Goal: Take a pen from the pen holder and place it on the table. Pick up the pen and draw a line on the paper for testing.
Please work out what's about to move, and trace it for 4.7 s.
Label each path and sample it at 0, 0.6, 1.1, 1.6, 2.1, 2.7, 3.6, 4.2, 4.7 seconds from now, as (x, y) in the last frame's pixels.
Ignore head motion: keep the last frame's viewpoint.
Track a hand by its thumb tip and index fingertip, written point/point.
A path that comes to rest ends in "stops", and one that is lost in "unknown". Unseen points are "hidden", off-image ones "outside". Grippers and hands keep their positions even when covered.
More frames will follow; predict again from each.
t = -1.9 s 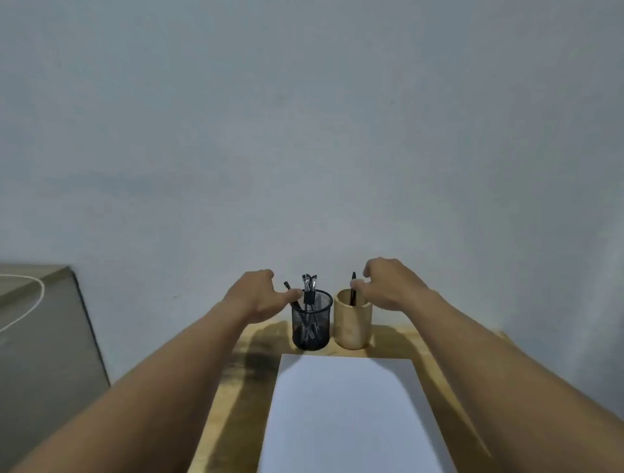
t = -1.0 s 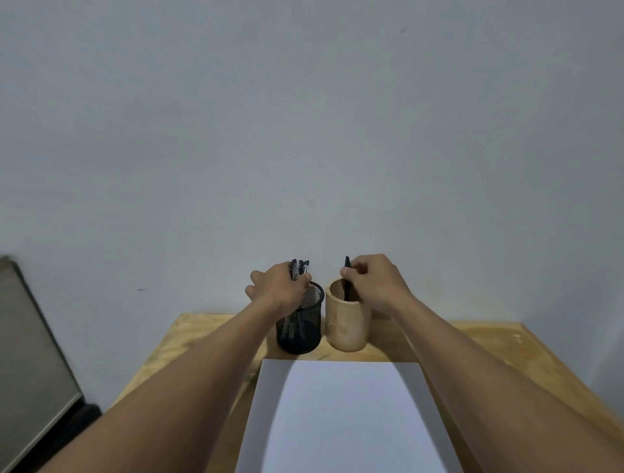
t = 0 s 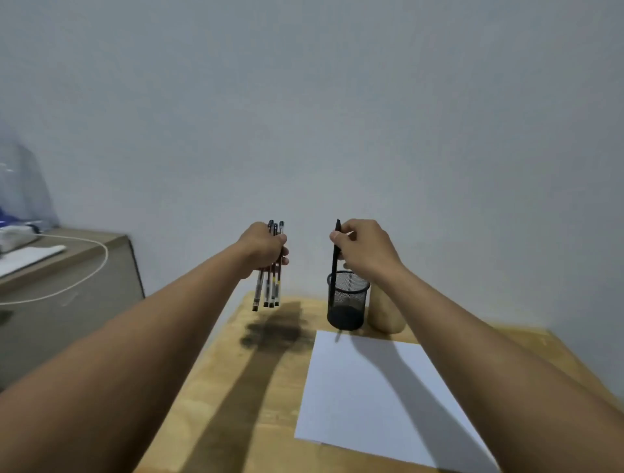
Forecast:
black ballpoint pen: (334, 263) (273, 366) (272, 369) (269, 373) (276, 358) (294, 299) (390, 281) (377, 328) (375, 336)
bunch of gel pens: (271, 265) (216, 355) (221, 361) (229, 352) (223, 355) stops
black pen cap: hidden hidden hidden hidden hidden hidden (345, 294) (319, 321) (331, 331)
left hand: (283, 235)/(283, 243) (245, 321)/(235, 325) (243, 328)/(227, 328) (244, 338)/(234, 340) (266, 364)/(248, 381) (281, 297)/(270, 273) (328, 292)/(329, 312) (314, 322)/(319, 320) (321, 326)/(325, 326)
right hand: (333, 231)/(333, 238) (275, 328)/(286, 336) (272, 352)/(278, 360) (272, 355)/(277, 368) (292, 362)/(277, 360) (299, 311)/(299, 307) (376, 280)/(378, 284) (360, 329)/(355, 331) (358, 338)/(352, 342)

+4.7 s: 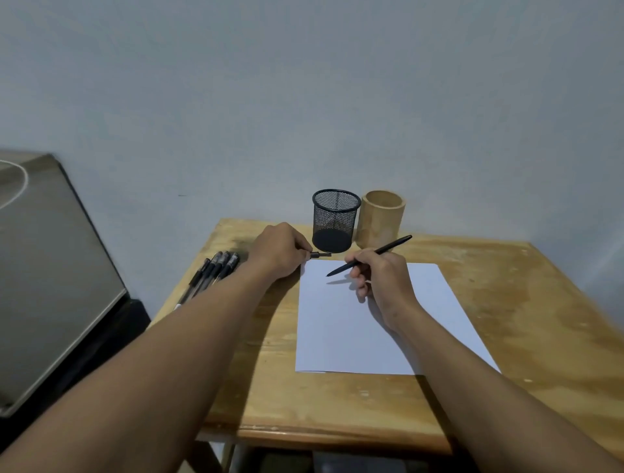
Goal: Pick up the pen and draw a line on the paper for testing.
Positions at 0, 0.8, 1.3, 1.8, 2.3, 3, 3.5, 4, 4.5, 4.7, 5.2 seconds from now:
black ballpoint pen: (370, 256) (346, 233) (342, 244) (343, 244) (344, 244) (351, 243) (351, 242) (364, 229) (371, 234) (373, 232) (392, 219)
black pen cap: (320, 255) (310, 255) (310, 255) (310, 255) (310, 255) (310, 255) (310, 255) (310, 255) (315, 253) (314, 242) (333, 228)
left hand: (307, 251)/(311, 250) (300, 281)/(303, 261) (301, 280)/(304, 255) (302, 281)/(303, 255) (302, 280)/(303, 255) (302, 280)/(303, 256) (302, 281)/(303, 257) (300, 277)/(301, 262) (304, 247)/(307, 248) (310, 244)/(310, 243) (325, 236)/(326, 232)
right hand: (352, 259)/(344, 263) (324, 241)/(322, 247) (322, 248)/(326, 259) (323, 250)/(326, 258) (324, 252)/(326, 262) (329, 252)/(333, 260) (333, 251)/(336, 258) (339, 234)/(343, 240) (352, 236)/(351, 240) (353, 231)/(352, 235) (370, 215)/(371, 220)

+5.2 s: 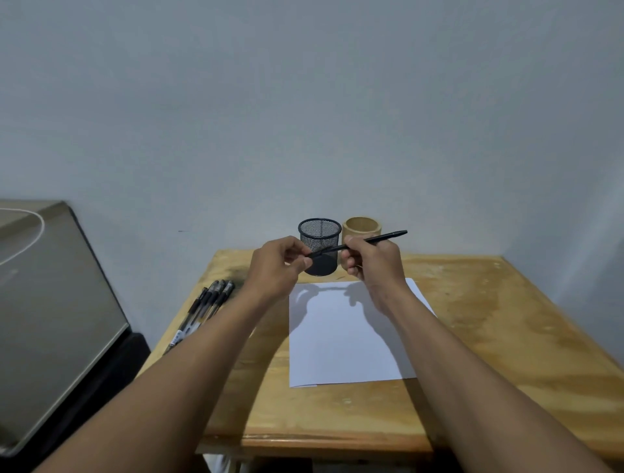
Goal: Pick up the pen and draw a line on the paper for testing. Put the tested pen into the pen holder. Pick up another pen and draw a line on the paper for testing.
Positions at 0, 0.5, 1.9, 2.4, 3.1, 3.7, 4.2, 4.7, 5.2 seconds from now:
black ballpoint pen: (363, 243) (361, 240) (383, 186) (368, 217) (374, 215) stops
bunch of gel pens: (202, 311) (202, 311) (202, 311) (202, 311) (202, 311) (205, 306) (200, 305) (195, 308) (188, 312)
clear gel pen with black grip: hidden hidden hidden hidden hidden hidden (226, 307) (237, 296) (281, 215)
black pen cap: (314, 254) (325, 244) hidden hidden hidden hidden hidden hidden hidden
left hand: (308, 260)/(308, 257) (314, 246)/(319, 244) (375, 256)/(357, 243) (370, 256)/(357, 238) (312, 262)/(310, 250) (207, 313)/(204, 310) (216, 311)/(211, 308) (218, 301)/(220, 293) (280, 243)/(273, 233)
right hand: (346, 240)/(346, 245) (340, 234)/(339, 246) (385, 173)/(385, 167) (371, 217)/(370, 223) (329, 209)/(318, 206) (239, 289)/(220, 295) (245, 295)/(237, 301) (255, 292)/(249, 294) (288, 238)/(283, 227)

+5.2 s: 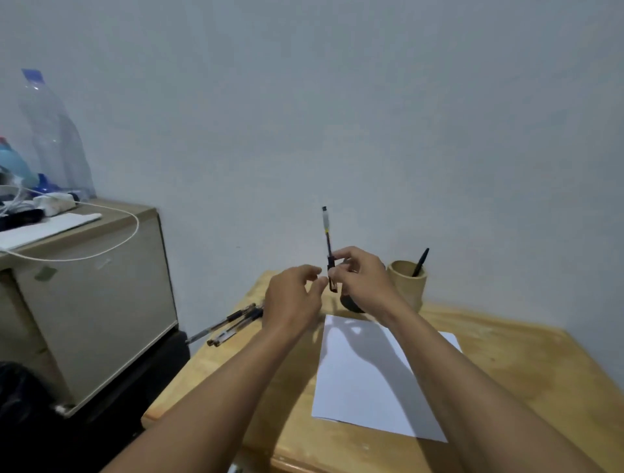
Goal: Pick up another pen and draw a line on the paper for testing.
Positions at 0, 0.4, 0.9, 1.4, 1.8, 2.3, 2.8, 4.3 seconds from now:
clear gel pen with black grip: (329, 249) (374, 258) (383, 263) (380, 262) (420, 272) (383, 315) (382, 314) (362, 307)
clear pen cap with black clip: hidden hidden hidden hidden (324, 276) (335, 309) stops
left hand: (323, 274)/(319, 264) (340, 272)/(340, 272) (346, 279)/(352, 279) (345, 268)/(344, 277) (321, 279)/(320, 289) (332, 309)/(334, 305) (320, 310)/(327, 311) (327, 329)/(327, 317)
right hand: (332, 271)/(329, 259) (366, 255)/(362, 263) (359, 260)/(369, 269) (361, 255)/(362, 265) (401, 264)/(401, 268) (367, 311)/(361, 318) (367, 312)/(360, 319) (342, 310)/(347, 322)

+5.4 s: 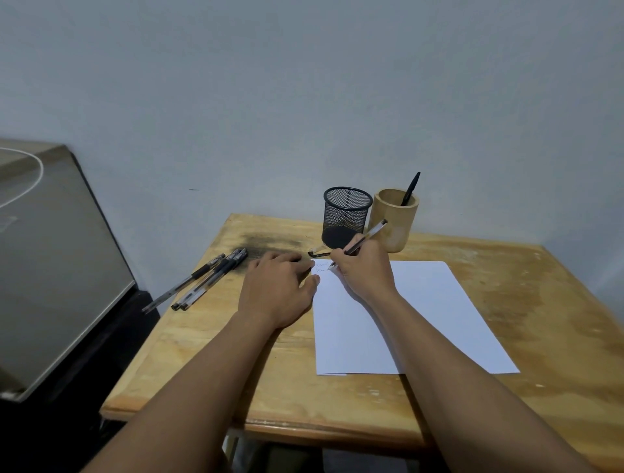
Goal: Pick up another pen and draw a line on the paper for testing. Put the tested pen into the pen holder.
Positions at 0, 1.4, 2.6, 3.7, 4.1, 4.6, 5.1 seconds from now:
clear gel pen with black grip: (358, 245) (388, 236) (425, 212) (387, 153) (380, 129) (374, 151) (373, 150)
clear pen cap with black clip: (318, 254) (325, 253) (365, 218) hidden hidden hidden hidden
left hand: (314, 274)/(311, 260) (319, 249)/(320, 245) (358, 226)/(358, 219) (366, 167)/(358, 158) (372, 132)/(354, 120) (351, 237)/(324, 193) (351, 231)/(332, 205)
right hand: (337, 252)/(342, 264) (359, 237)/(363, 243) (375, 206)/(383, 218) (370, 170)/(361, 160) (365, 143)/(364, 147) (372, 122)/(379, 111) (380, 125)/(387, 113)

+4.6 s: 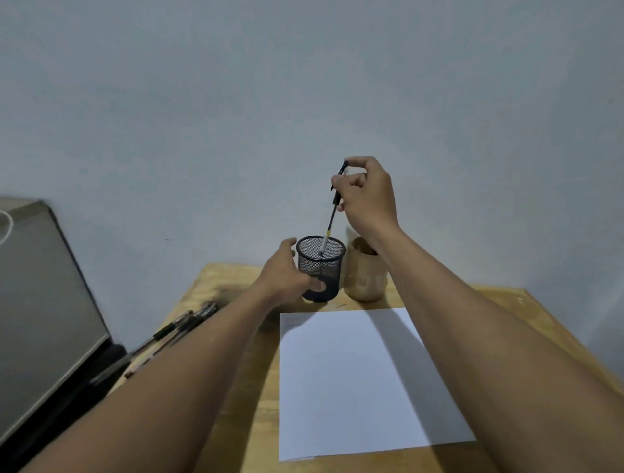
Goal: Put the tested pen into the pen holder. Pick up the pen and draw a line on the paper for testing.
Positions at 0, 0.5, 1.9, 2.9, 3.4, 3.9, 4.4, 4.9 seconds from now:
clear gel pen with black grip: (333, 209) (334, 207) (327, 256) stops
gray gel pen with black grip: hidden hidden hidden (155, 310) (293, 238) (342, 247) (360, 252) (368, 255)
left hand: (324, 289)/(298, 242) (325, 282)/(306, 254) (174, 301)/(181, 283) (123, 307)/(137, 304) (261, 283)/(260, 271) (308, 272)/(307, 262) (314, 262)/(308, 290) (317, 259)/(310, 286)
right hand: (337, 177)/(344, 166) (346, 178)/(352, 167) (229, 267)/(224, 264) (182, 301)/(175, 302) (277, 255)/(276, 254) (319, 252)/(316, 262) (335, 252)/(339, 264) (341, 251)/(347, 262)

